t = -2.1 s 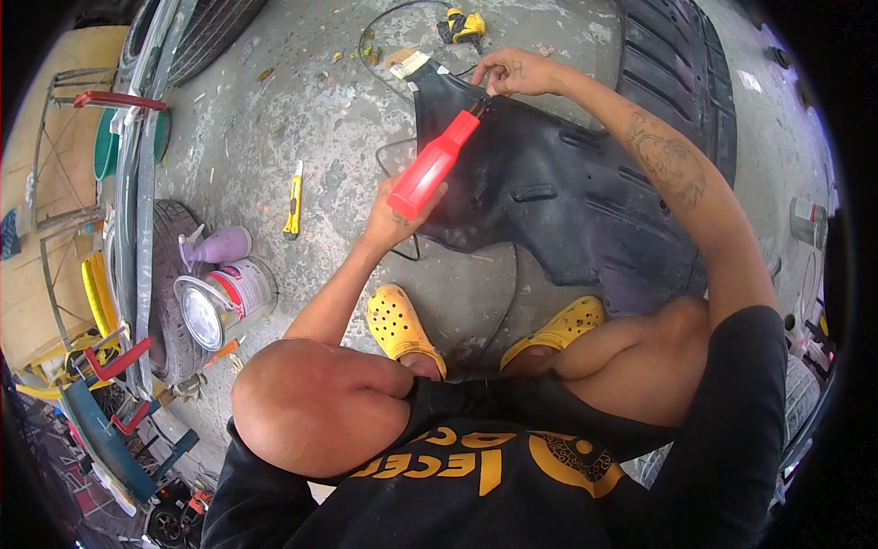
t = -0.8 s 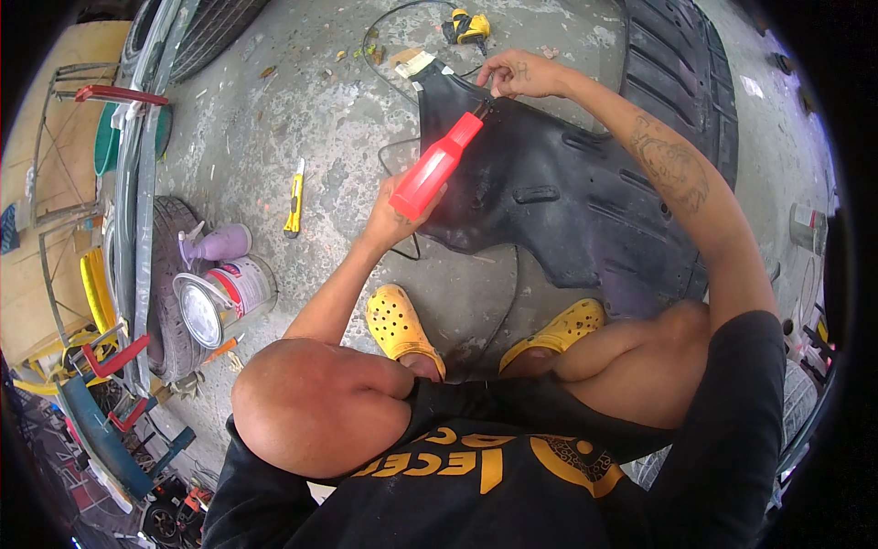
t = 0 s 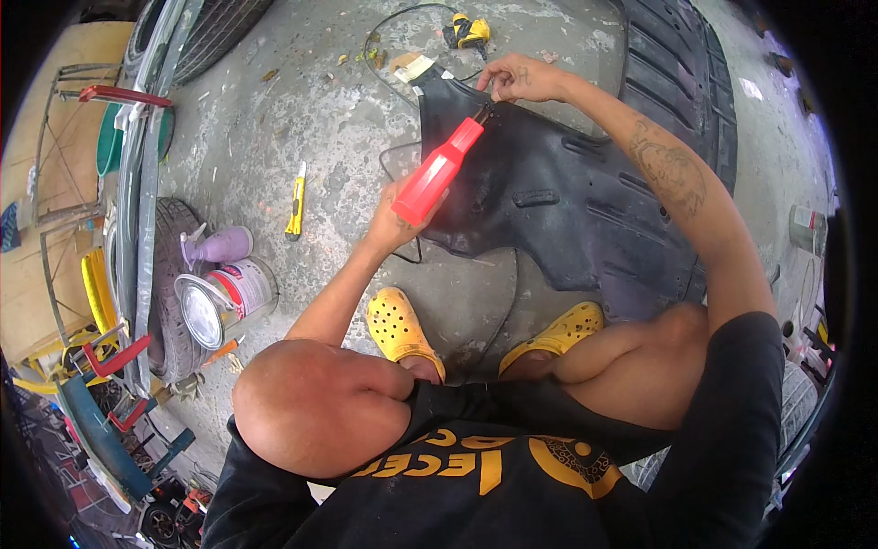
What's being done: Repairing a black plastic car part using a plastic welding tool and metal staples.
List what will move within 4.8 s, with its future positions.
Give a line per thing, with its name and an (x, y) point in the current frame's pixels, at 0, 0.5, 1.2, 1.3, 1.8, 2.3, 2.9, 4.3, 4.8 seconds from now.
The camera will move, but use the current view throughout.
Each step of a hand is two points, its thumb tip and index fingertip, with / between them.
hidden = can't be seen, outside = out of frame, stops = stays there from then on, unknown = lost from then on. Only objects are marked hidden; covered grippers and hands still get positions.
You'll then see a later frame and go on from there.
right hand: (496, 98)/(481, 90) (495, 97)/(480, 91) (498, 99)/(481, 91) (498, 100)/(481, 91) (498, 99)/(481, 91) (498, 98)/(482, 92) (500, 100)/(481, 92) (495, 98)/(497, 98) (497, 100)/(498, 103)

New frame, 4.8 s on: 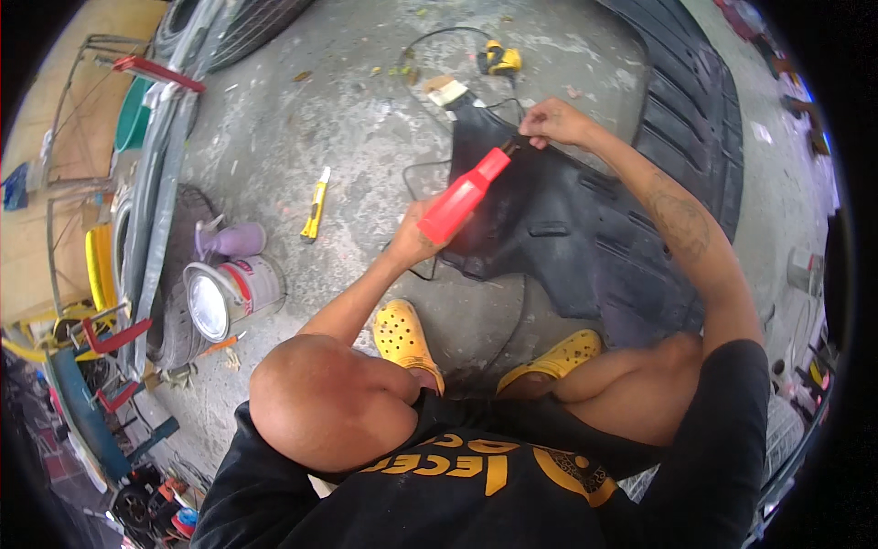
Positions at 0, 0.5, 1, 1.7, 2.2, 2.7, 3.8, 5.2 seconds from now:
red plastic welding gun: (461, 199) (467, 197) (466, 196) (420, 200) (356, 230) (369, 255) stops
black plastic car panel with taped tab: (572, 236) (572, 236) (572, 236) (572, 236) (572, 236) (572, 236) (577, 239) (572, 258)
left hand: (477, 218)/(470, 204) (480, 217)/(473, 206) (479, 217)/(472, 206) (425, 226)/(425, 206) (355, 255)/(352, 228) (357, 276)/(364, 247) (491, 160)/(467, 162) (460, 198)/(450, 182)
right hand: (528, 130)/(528, 133) (530, 130)/(530, 133) (530, 131)/(529, 133) (523, 129)/(524, 131) (527, 129)/(527, 133) (529, 132)/(531, 135) (534, 134)/(537, 138) (569, 151)/(574, 153)

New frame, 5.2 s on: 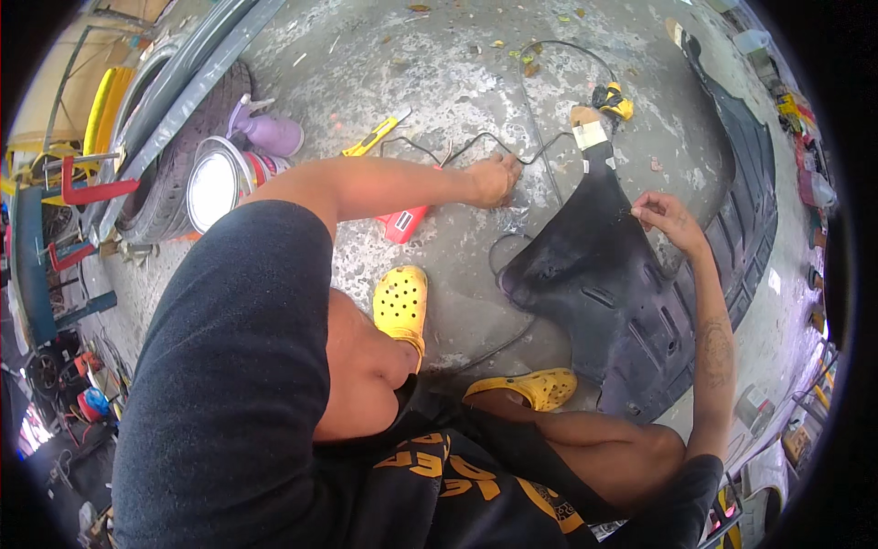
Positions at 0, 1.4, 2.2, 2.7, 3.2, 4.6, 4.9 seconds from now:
small clear bag of staples: hidden (520, 99) (531, 108) (561, 109) (559, 103) (564, 112) (570, 114)
left hand: (511, 199)/(508, 179) (523, 115)/(512, 107) (508, 94)/(525, 98) (554, 100)/(558, 97) (547, 89)/(551, 87) (556, 94)/(555, 97) (553, 94)/(561, 100)
right hand: (637, 214)/(638, 217) (542, 120)/(529, 98) (549, 124)/(536, 101) (579, 119)/(576, 114) (591, 111)/(579, 106) (584, 131)/(581, 116) (595, 132)/(584, 101)

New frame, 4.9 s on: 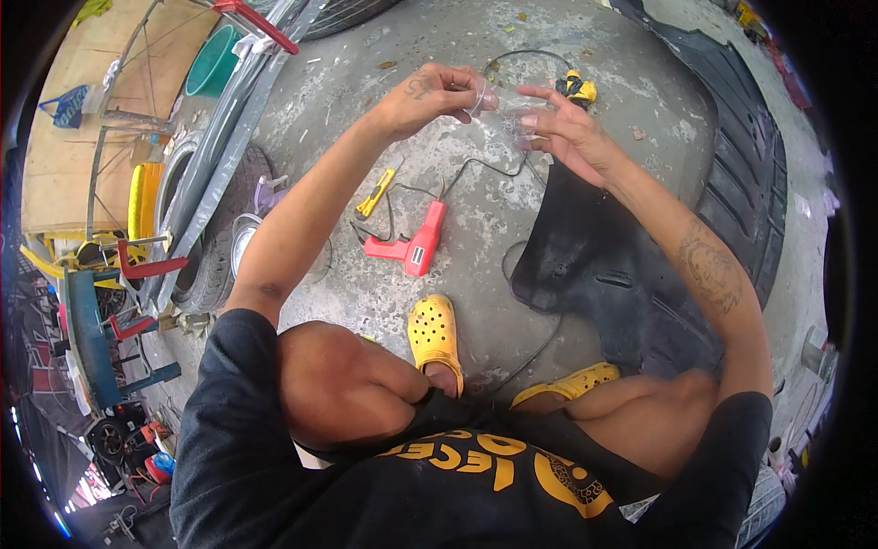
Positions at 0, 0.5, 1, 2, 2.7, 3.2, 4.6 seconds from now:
small clear bag of staples: (506, 115) (510, 105) (511, 128) (522, 127) (528, 127) (520, 111) (422, 129)
left hand: (483, 105)/(496, 107) (487, 100)/(495, 103) (489, 112)/(489, 119) (492, 101)/(497, 109) (495, 109)/(496, 112) (493, 103)/(492, 102) (392, 128)/(386, 121)
right hand: (528, 122)/(518, 99) (516, 121)/(505, 94) (521, 126)/(507, 110) (516, 127)/(501, 122) (521, 124)/(506, 121) (507, 110)/(495, 110) (410, 119)/(401, 126)

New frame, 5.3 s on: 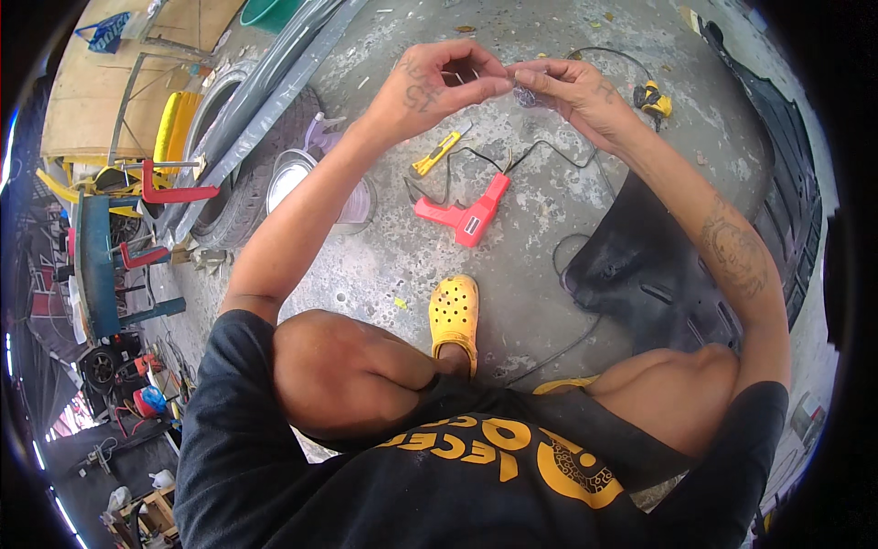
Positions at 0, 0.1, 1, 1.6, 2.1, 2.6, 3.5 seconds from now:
small clear bag of staples: (527, 92) (521, 91) (532, 109) (529, 123) (528, 127) (533, 124) (529, 117)
small metal staples: (460, 75) (462, 76) (483, 78) (482, 93) (476, 84) (478, 92) (477, 85)
left hand: (501, 85)/(497, 74) (499, 78)/(498, 72) (507, 92)/(503, 88) (504, 113)/(500, 112) (508, 104)/(504, 105) (504, 110)/(499, 112) (505, 98)/(499, 102)
right hand: (527, 76)/(507, 72) (526, 77)/(507, 71) (528, 96)/(519, 86) (523, 110)/(512, 107) (524, 121)/(518, 114) (527, 116)/(522, 110) (533, 97)/(511, 99)

